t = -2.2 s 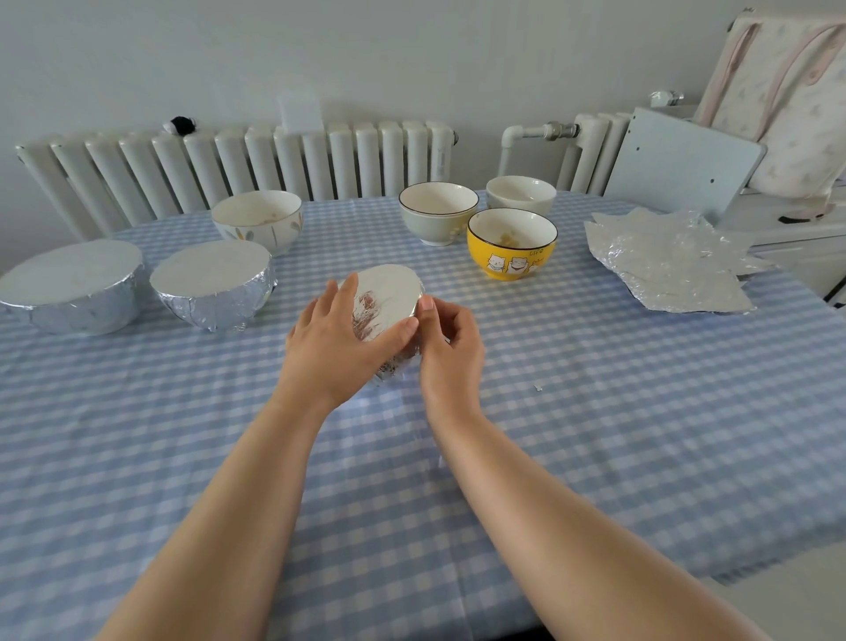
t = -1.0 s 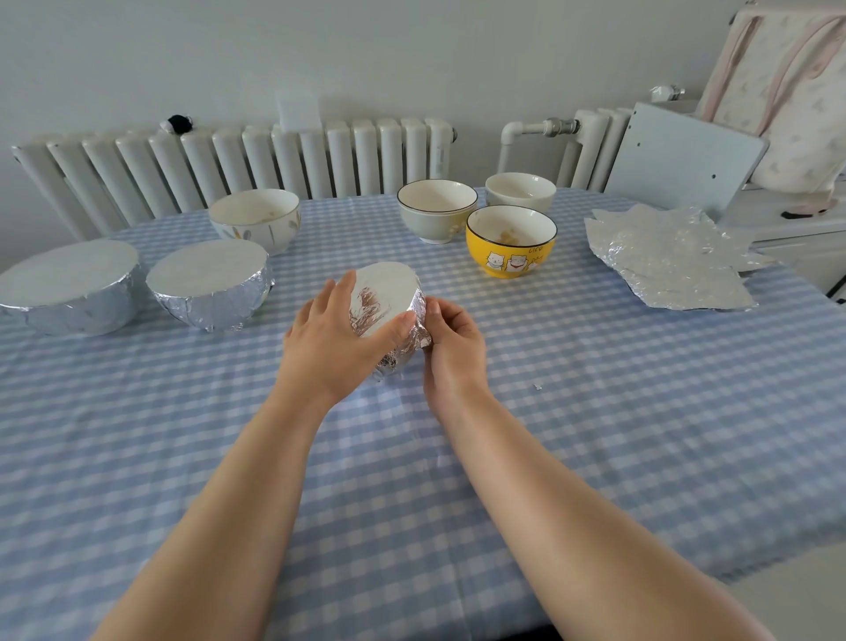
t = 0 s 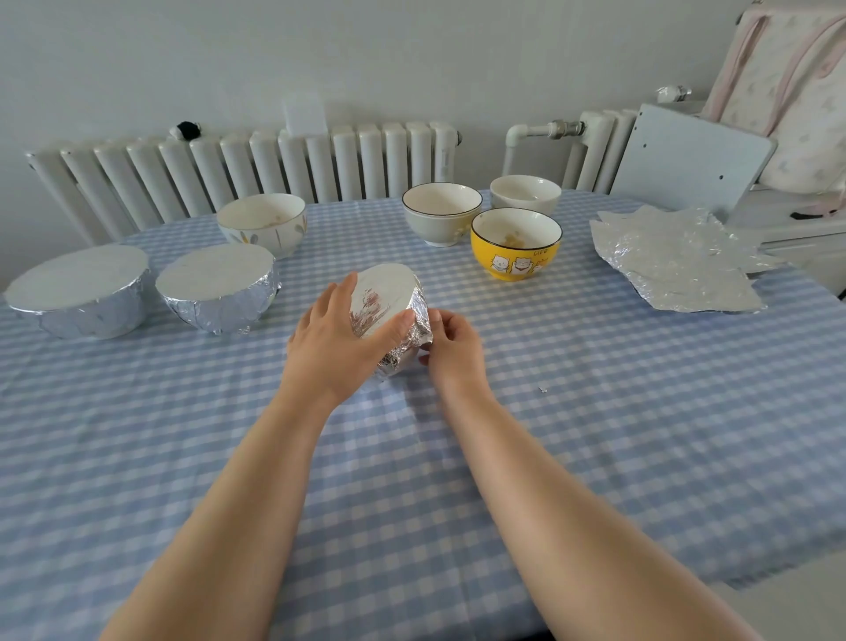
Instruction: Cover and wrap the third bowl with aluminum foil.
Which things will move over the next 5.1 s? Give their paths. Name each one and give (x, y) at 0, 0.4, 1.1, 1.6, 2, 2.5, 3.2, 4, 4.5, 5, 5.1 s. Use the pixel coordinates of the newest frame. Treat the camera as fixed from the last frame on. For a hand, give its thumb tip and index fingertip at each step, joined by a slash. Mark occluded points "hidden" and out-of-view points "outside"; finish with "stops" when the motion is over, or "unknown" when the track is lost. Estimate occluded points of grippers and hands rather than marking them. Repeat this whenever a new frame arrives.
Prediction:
left hand: (412, 311)/(352, 270) (411, 308)/(353, 267) (420, 315)/(361, 267) (415, 315)/(358, 269) (421, 315)/(360, 270) (411, 314)/(355, 273) (404, 310)/(348, 275) (404, 314)/(348, 273) (410, 321)/(351, 276) (420, 323)/(359, 273) (435, 330)/(372, 271)
right hand: (431, 310)/(418, 317) (435, 315)/(423, 332) (443, 321)/(444, 323) (433, 317)/(440, 314) (436, 317)/(428, 329) (424, 312)/(416, 326) (413, 320)/(402, 322) (450, 303)/(427, 306) (422, 292)/(407, 290) (438, 306)/(422, 291) (458, 297)/(447, 278)

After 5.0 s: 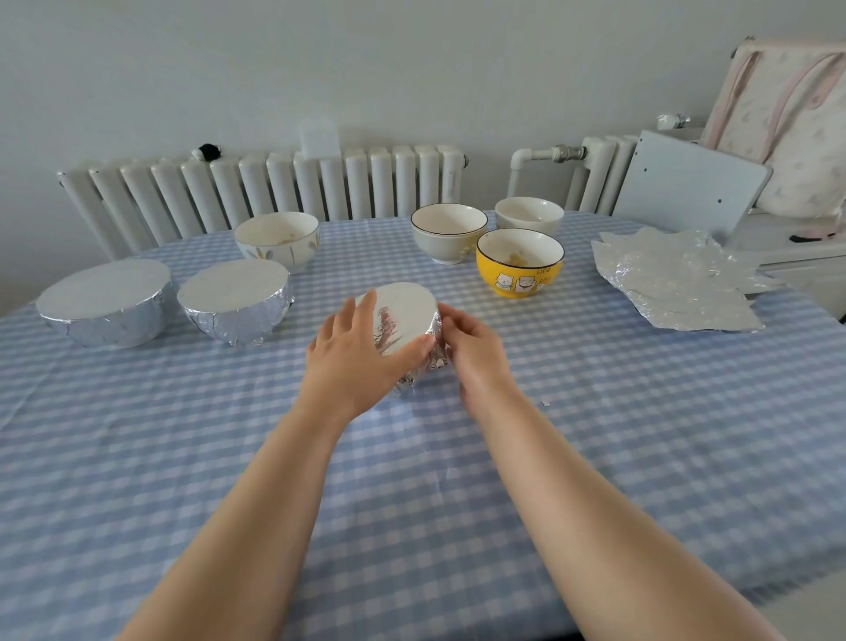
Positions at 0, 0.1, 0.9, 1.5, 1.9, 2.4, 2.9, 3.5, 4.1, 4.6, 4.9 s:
foil-covered bowl: (400, 330) (408, 333) (419, 343) (423, 346) (418, 343) (397, 337) (395, 335) (399, 335) (414, 341) stops
left hand: (428, 337)/(371, 289) (442, 344)/(383, 287) (424, 327)/(389, 288) (440, 354)/(402, 302) (439, 357)/(392, 305) (406, 339)/(369, 304) (405, 335)/(369, 302) (412, 339)/(369, 303) (449, 350)/(386, 296) (425, 373)/(348, 298) (445, 374)/(355, 313)
right hand: (445, 321)/(430, 306) (465, 313)/(454, 294) (459, 320)/(455, 320) (469, 323)/(455, 348) (471, 324)/(455, 343) (439, 312)/(434, 325) (437, 325)/(448, 314) (432, 343)/(442, 323) (451, 335)/(445, 334) (472, 336)/(466, 341) (471, 327)/(466, 337)

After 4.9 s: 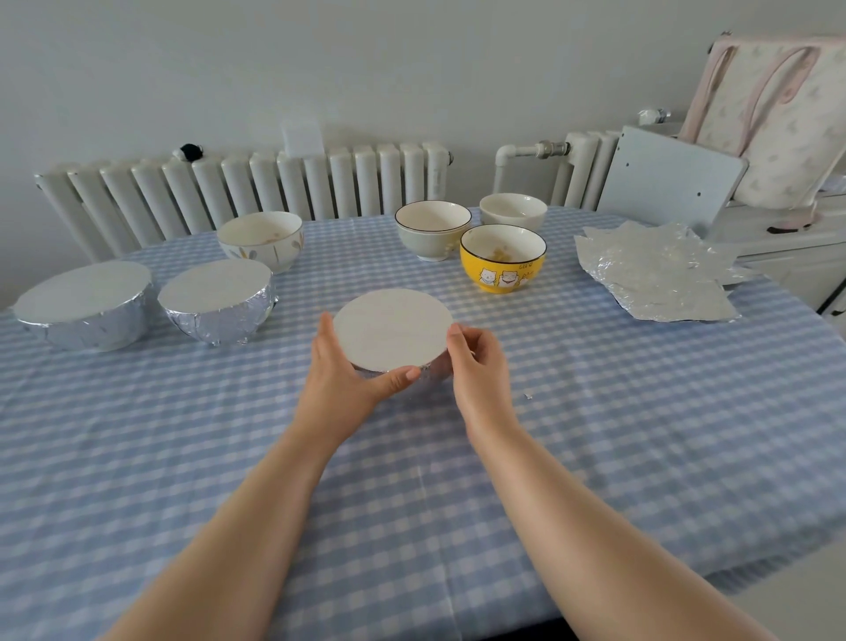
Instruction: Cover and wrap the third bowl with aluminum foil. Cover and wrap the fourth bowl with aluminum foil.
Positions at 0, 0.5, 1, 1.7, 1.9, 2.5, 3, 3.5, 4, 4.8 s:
foil-covered bowl: (394, 341) (395, 341) (395, 341) (394, 338) (395, 338) (396, 338) (383, 324) (348, 275) (337, 279) (337, 279)
left hand: (425, 369)/(337, 310) (428, 371)/(346, 313) (415, 373)/(345, 312) (407, 381)/(353, 324) (408, 381)/(351, 326) (395, 379)/(338, 310) (294, 302)/(307, 305) (266, 307)/(278, 316) (285, 309)/(299, 315) (207, 238)/(205, 240)
right hand: (451, 322)/(447, 332) (461, 337)/(449, 350) (448, 370)/(447, 344) (457, 341)/(451, 333) (452, 350)/(450, 338) (442, 319)/(435, 340) (419, 319)/(433, 333) (364, 275)/(370, 282) (372, 276)/(379, 289) (295, 201)/(291, 195)

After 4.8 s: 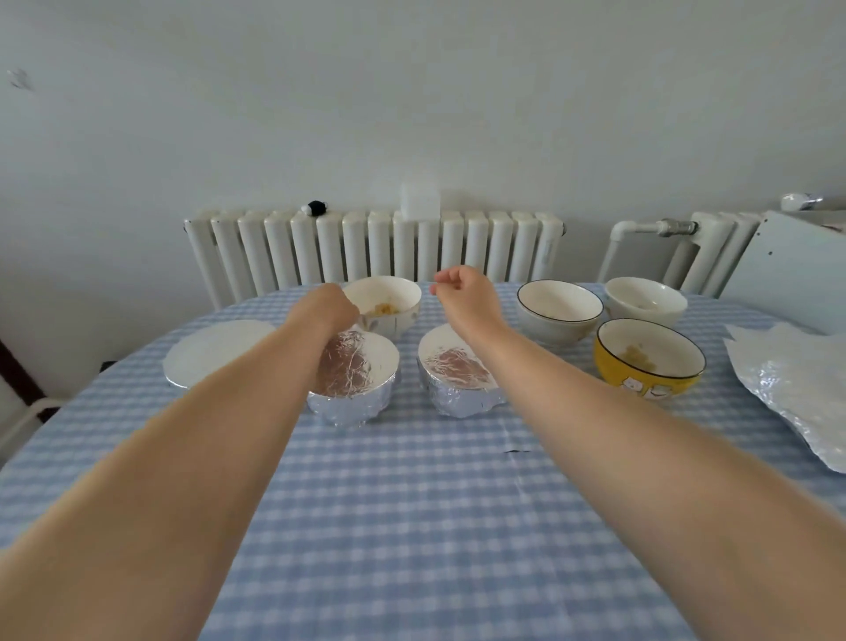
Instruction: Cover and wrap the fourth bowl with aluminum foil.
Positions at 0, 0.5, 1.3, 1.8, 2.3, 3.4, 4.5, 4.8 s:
white bowl with leaf pattern: (383, 305) (384, 302) (516, 291) (591, 449) (600, 454) (580, 467) hidden hidden
aluminum foil sheet: (800, 390) (800, 390) (800, 390) (800, 390) (800, 390) (615, 380) (540, 435) (546, 443)
left hand: (343, 308)/(337, 308) (351, 315)/(357, 332) (457, 281)/(457, 294) (529, 435)/(537, 447) (610, 432)/(570, 398) (539, 444)/(557, 435) (566, 427)/(559, 381) (582, 469)/(562, 416)
right hand: (439, 285)/(434, 277) (456, 305)/(445, 304) (597, 279)/(567, 284) (688, 424)/(650, 447) (763, 445)/(800, 409) (671, 463)/(650, 445) (619, 474)/(621, 461) (639, 478)/(617, 434)

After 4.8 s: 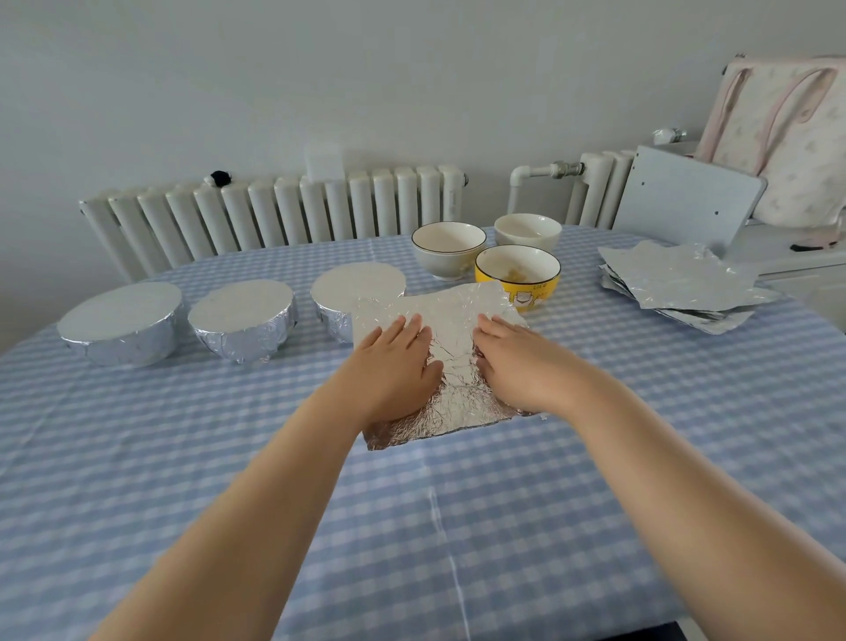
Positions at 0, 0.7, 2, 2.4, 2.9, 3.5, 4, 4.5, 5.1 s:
aluminum foil sheet: (447, 365) (442, 373) (449, 377) (448, 379) (444, 377) (433, 384) (440, 393) (439, 396) (438, 402)
left hand: (436, 357)/(427, 322) (436, 369)/(426, 330) (464, 391)/(436, 318) (456, 427)/(432, 320) (452, 429)/(416, 317) (457, 316)/(445, 320) (450, 338)/(447, 318) (446, 341)/(448, 316) (500, 387)/(476, 330)
right hand: (484, 359)/(473, 331) (432, 371)/(444, 325) (440, 419)/(445, 317) (449, 431)/(444, 321) (444, 416)/(452, 333) (387, 418)/(453, 330) (484, 342)/(488, 326) (478, 327)/(458, 314) (478, 334)/(461, 328)

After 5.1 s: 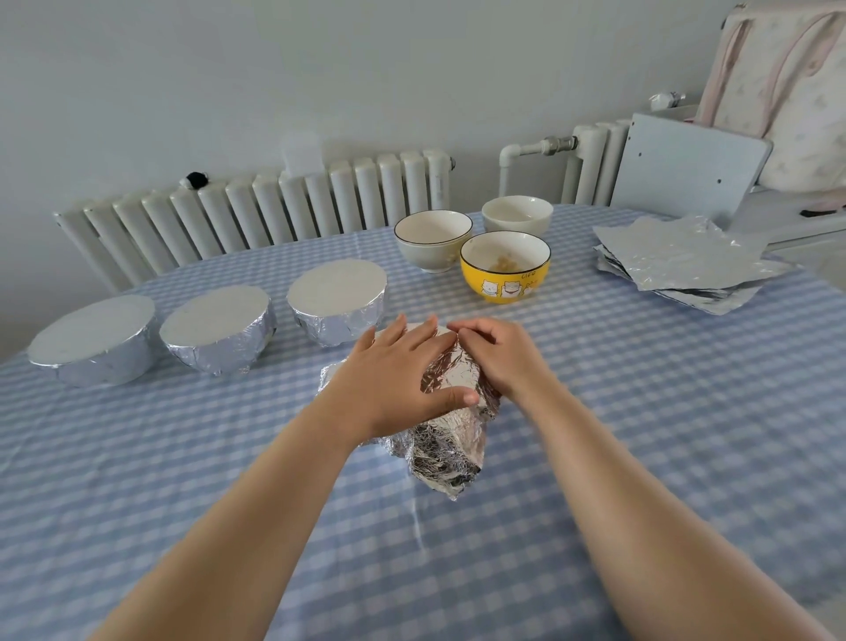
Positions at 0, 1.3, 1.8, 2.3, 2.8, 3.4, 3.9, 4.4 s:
left hand: (480, 392)/(457, 327) (456, 391)/(448, 322) (449, 390)/(440, 323) (444, 390)/(443, 324) (447, 388)/(442, 323) (433, 376)/(429, 318) stops
right hand: (461, 331)/(444, 325) (451, 327)/(454, 352) (462, 323)/(438, 344) (448, 344)/(441, 347) (447, 343)/(449, 346) (447, 339)/(453, 361) (445, 341)/(450, 356) (480, 323)/(445, 348)

